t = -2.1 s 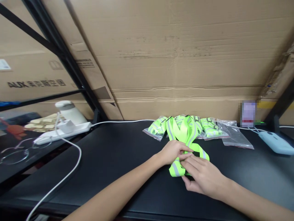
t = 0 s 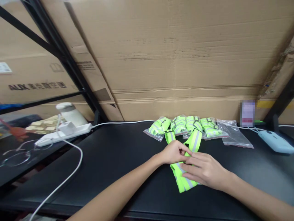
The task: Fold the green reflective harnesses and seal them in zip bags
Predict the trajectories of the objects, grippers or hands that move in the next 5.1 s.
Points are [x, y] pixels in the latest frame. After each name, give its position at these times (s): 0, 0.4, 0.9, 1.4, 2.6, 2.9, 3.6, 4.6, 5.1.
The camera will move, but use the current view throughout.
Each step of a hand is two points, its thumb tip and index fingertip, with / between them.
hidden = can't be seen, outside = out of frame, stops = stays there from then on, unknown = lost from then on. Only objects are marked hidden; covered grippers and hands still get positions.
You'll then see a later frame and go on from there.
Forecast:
green reflective harness: [186, 165] [185, 161] [191, 167] [194, 173] [197, 172] [192, 166] [190, 162] [190, 156] [191, 153]
left hand: [188, 160]/[193, 157] [191, 155]/[191, 151] [193, 163]/[190, 167] [194, 153]/[195, 151] [190, 170]/[176, 166] [185, 162]/[174, 163] [181, 182]/[183, 161] [186, 159]/[183, 156] [187, 151]/[182, 155]
right hand: [183, 174]/[181, 169] [183, 200]/[179, 167] [185, 178]/[183, 166] [185, 177]/[189, 174] [193, 146]/[198, 153] [206, 178]/[199, 158] [198, 158]/[199, 158] [194, 167]/[196, 149] [194, 155]/[198, 137]

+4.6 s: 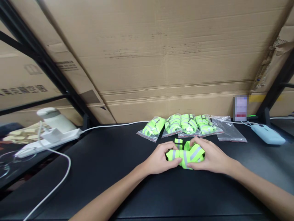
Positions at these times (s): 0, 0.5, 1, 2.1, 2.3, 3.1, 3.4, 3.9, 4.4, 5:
green reflective harness: [185, 156] [185, 152] [182, 158] [183, 156] [183, 158] [180, 160] [180, 160] [182, 158] [186, 155] [198, 159]
left hand: [181, 159]/[178, 156] [181, 150]/[177, 155] [179, 146]/[171, 159] [191, 142]/[186, 144] [190, 139]/[185, 141] [178, 145]/[160, 153] [170, 157]/[164, 154] [186, 148]/[179, 145] [187, 161]/[187, 151] [191, 172]/[195, 158]
right hand: [189, 166]/[191, 148] [189, 155]/[192, 136] [187, 169]/[181, 150] [190, 165]/[186, 151] [191, 162]/[187, 155] [191, 164]/[187, 156] [190, 163]/[187, 156] [189, 165]/[186, 158] [189, 161]/[188, 154] [197, 143]/[197, 140]

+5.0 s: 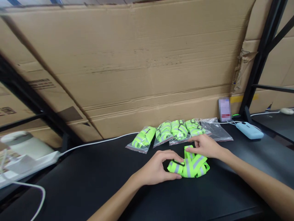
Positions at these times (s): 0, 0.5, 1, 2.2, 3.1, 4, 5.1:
green reflective harness: [189, 165] [185, 160] [180, 157] hidden [223, 114] [202, 132] [197, 150]
clear zip bag: [216, 131] [216, 131] [216, 131] [216, 131] [227, 150] [180, 134] [169, 135]
left hand: [182, 180]/[184, 165] [180, 167]/[180, 155] [177, 159]/[177, 150] [173, 139]/[176, 139] [210, 160]/[217, 157] [182, 153]/[184, 152] [178, 151]/[181, 151]
right hand: [187, 149]/[188, 145] [185, 153]/[187, 151] [182, 155]/[179, 149] unknown

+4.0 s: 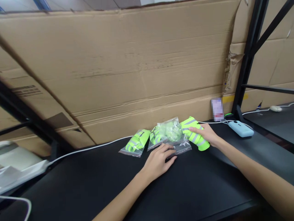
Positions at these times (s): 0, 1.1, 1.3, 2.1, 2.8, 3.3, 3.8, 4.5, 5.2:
green reflective harness: [195, 133] [189, 151] [188, 154] [189, 154] [190, 153] [189, 152] [188, 151] [187, 150] [184, 147]
clear zip bag: [173, 136] [161, 138] [161, 137] [161, 133] [161, 135] [159, 137] [138, 159] [138, 159] [149, 158]
left hand: [175, 156]/[177, 154] [171, 153]/[174, 153] [169, 155]/[176, 155] [170, 153]/[175, 141] [172, 156]/[180, 148] [172, 155]/[180, 147] [171, 154]/[174, 146] [165, 156]/[156, 131] [175, 165]/[168, 136]
right hand: [189, 129]/[189, 130] [182, 156]/[182, 152] [182, 159]/[179, 153] [181, 159]/[184, 156] [181, 155]/[185, 151] unknown

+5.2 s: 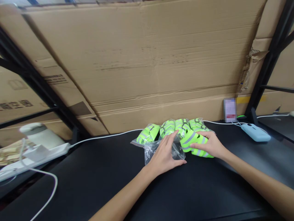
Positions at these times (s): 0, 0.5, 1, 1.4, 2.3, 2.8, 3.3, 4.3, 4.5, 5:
green reflective harness: [195, 144] [197, 155] [197, 155] [198, 156] [196, 160] [197, 156] [195, 144] [186, 142] stops
clear zip bag: [161, 151] [163, 156] [167, 163] [167, 164] [157, 161] [166, 144] [178, 122] [186, 128] [183, 130] [176, 128]
left hand: [185, 161]/[180, 131] [190, 176]/[185, 140] [180, 155]/[179, 155] [180, 155]/[180, 158] [183, 147]/[184, 152] [192, 155]/[192, 149] [185, 142]/[179, 142] [184, 146]/[180, 135] [188, 154]/[179, 136] [185, 151]/[180, 140]
right hand: [189, 146]/[189, 140] [189, 157]/[188, 152] [190, 160]/[185, 144] [189, 152]/[186, 151] [186, 157]/[184, 141] [190, 149]/[186, 147] [192, 134]/[193, 133] [190, 143]/[190, 134] [189, 145]/[189, 136] [187, 151]/[190, 140]

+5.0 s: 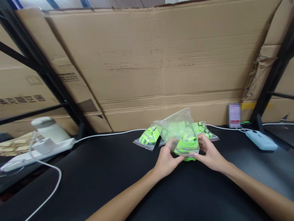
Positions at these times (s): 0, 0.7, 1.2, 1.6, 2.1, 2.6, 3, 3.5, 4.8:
green reflective harness: [187, 146] [189, 151] [190, 154] [189, 156] [191, 162] [192, 162] [191, 161] [189, 161] [191, 191]
clear zip bag: [180, 131] [200, 169] [193, 184] [198, 188] [200, 194] [200, 194] [195, 193] [198, 193] [194, 192]
left hand: [188, 155]/[182, 143] [186, 163]/[190, 147] [172, 155]/[189, 151] [185, 153]/[185, 154] [189, 161]/[181, 164] [189, 157]/[189, 161] [188, 153]/[188, 156] [187, 151]/[185, 155] [185, 148]/[182, 153]
right hand: [190, 155]/[194, 143] [194, 156]/[190, 148] [199, 152]/[190, 140] [199, 151]/[189, 147] [189, 155]/[189, 148] [190, 153]/[190, 149] [190, 152]/[189, 150] [190, 163]/[188, 149] [189, 156]/[190, 161]

